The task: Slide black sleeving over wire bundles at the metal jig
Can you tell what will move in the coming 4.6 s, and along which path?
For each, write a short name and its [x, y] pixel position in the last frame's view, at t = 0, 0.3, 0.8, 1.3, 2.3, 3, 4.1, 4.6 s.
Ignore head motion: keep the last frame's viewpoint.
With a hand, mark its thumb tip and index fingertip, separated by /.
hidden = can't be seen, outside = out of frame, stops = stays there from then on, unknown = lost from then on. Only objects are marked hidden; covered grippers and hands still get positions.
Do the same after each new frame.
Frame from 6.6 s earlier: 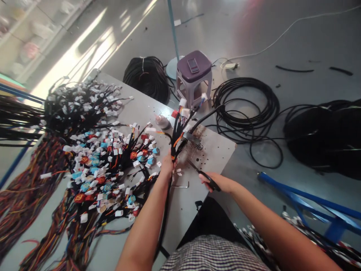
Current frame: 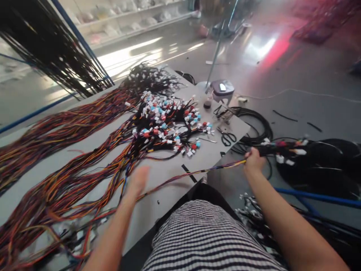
multicolored wire harness with red and white connectors: [237, 163] [236, 136] [226, 105] [221, 111] stops
L-shaped metal rod: [209, 141] [209, 141] [209, 141] [208, 139] [231, 125] hidden [219, 116] [219, 116]
long black sleeving tube: hidden hidden hidden [257, 81] [257, 81] [257, 81] [246, 83] [240, 82]
right hand: [252, 149]/[253, 154] [246, 119]/[244, 124] [234, 90]/[235, 94] [214, 132]/[212, 134] [239, 124]/[234, 129] unknown

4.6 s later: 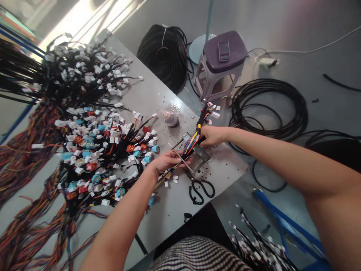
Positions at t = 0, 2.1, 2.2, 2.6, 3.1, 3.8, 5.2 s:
multicolored wire harness with red and white connectors: [190, 145] [98, 250] [87, 252] [109, 264] outside outside outside
long black sleeving tube: [200, 140] outside outside outside outside outside outside
left hand: [182, 161]/[188, 154] outside outside outside outside outside outside

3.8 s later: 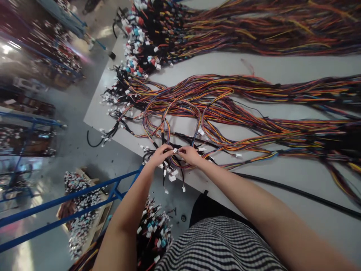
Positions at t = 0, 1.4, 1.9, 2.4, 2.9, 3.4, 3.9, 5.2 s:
multicolored wire harness with red and white connectors: [195, 159] [192, 161] [193, 165] [187, 152] [168, 150] [162, 155] [162, 156] outside
long black sleeving tube: [271, 184] [264, 182] [268, 191] [194, 157] [174, 153] [165, 156] [167, 158] outside
left hand: [173, 152]/[173, 152] [176, 158]/[174, 154] [174, 162]/[174, 160] [149, 150]/[145, 143] [144, 135]/[153, 137] [141, 142]/[151, 153] [139, 141]/[154, 146] unknown
right hand: [179, 153]/[177, 152] [179, 156]/[179, 156] [181, 167]/[179, 163] [188, 161]/[193, 164] [168, 158]/[172, 162] [156, 160]/[158, 155] [155, 163]/[151, 158] unknown

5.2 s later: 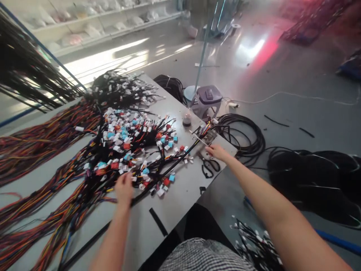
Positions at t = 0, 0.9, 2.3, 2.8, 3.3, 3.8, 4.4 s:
multicolored wire harness with red and white connectors: [183, 154] [203, 131] [204, 129] [202, 132] [197, 137] [200, 138] [205, 138]
black scissors: [209, 166] [209, 166] [209, 166] [209, 166] [211, 167] [215, 154] [210, 156]
L-shaped metal rod: [200, 140] [196, 171] stops
long black sleeving tube: [138, 199] [142, 191] [136, 185] [139, 178] [136, 178] [141, 174] [148, 170]
right hand: [206, 148]/[209, 153] [207, 112]/[206, 114] [209, 109]/[208, 115] [210, 122]/[209, 127] [212, 170]/[213, 166] [209, 147]/[208, 160] [205, 157]/[213, 159]

